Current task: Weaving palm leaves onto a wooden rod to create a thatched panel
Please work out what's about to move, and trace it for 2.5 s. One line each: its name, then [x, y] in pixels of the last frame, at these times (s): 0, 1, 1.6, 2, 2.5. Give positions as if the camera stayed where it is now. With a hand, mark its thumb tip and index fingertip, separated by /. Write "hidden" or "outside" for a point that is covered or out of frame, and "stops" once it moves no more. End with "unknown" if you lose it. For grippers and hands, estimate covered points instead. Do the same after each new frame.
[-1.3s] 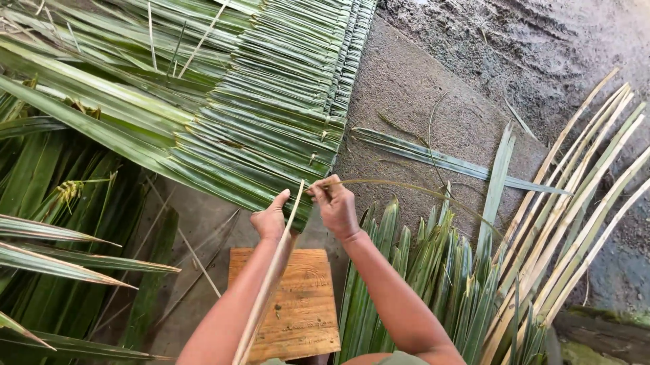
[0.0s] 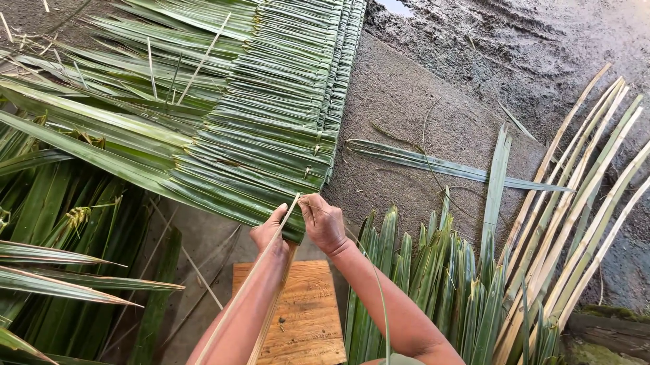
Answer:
long thin stitching strip: [258, 261] [272, 269] [217, 250] [247, 260] [247, 264]
left hand: [287, 205]/[277, 213] [282, 203]/[274, 216] [283, 194]/[271, 206] [278, 197]/[263, 203] [278, 192]/[266, 202]
right hand: [301, 203]/[301, 206] [294, 203]/[296, 204] [291, 209]/[292, 199] [302, 226]/[301, 227] [297, 199]/[290, 208]

